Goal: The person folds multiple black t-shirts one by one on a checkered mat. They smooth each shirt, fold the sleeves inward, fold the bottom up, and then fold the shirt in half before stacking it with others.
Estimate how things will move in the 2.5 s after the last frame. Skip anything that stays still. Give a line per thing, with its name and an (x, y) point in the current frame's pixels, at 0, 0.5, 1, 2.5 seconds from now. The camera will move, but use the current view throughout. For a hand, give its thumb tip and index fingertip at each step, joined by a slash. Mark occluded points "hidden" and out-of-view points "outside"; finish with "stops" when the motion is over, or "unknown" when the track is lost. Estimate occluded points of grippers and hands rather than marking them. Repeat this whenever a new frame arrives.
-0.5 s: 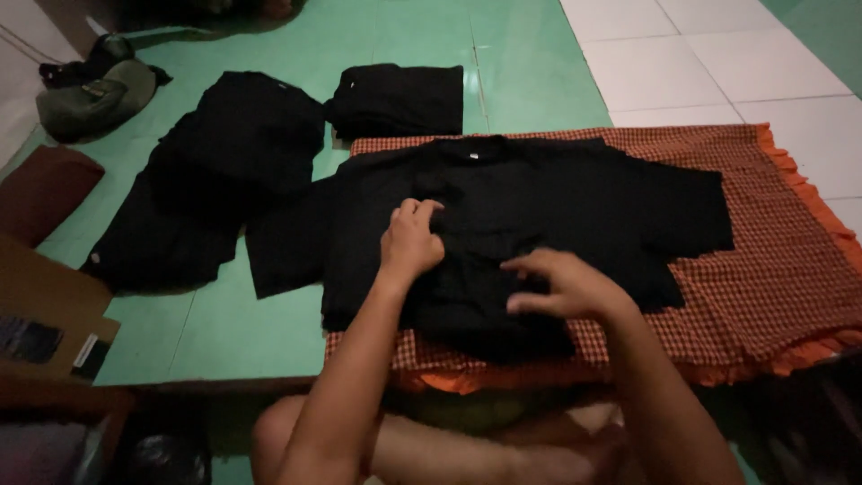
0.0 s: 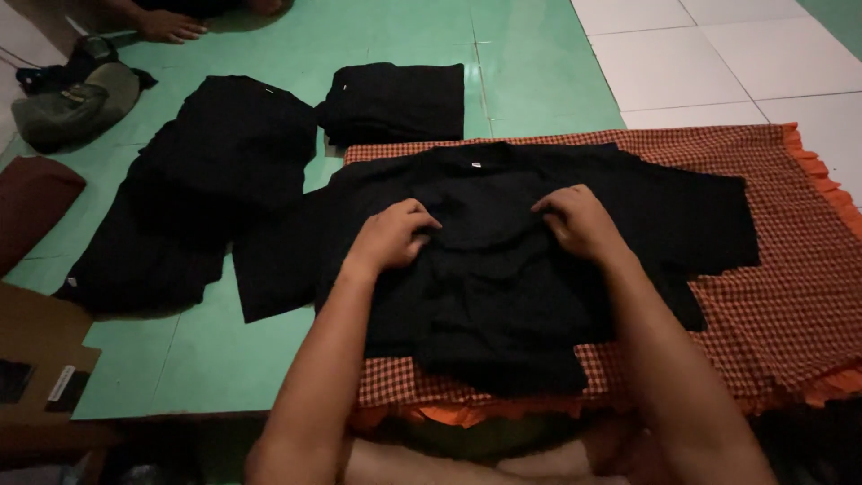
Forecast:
black t-shirt: (496, 286) (495, 272) (490, 271) (486, 267)
left hand: (422, 241)/(434, 228) (419, 170)/(423, 178) (455, 224)/(425, 226) (316, 200)/(299, 182)
right hand: (546, 217)/(539, 212) (540, 167)/(539, 156) (486, 221)/(492, 198) (629, 171)/(635, 161)

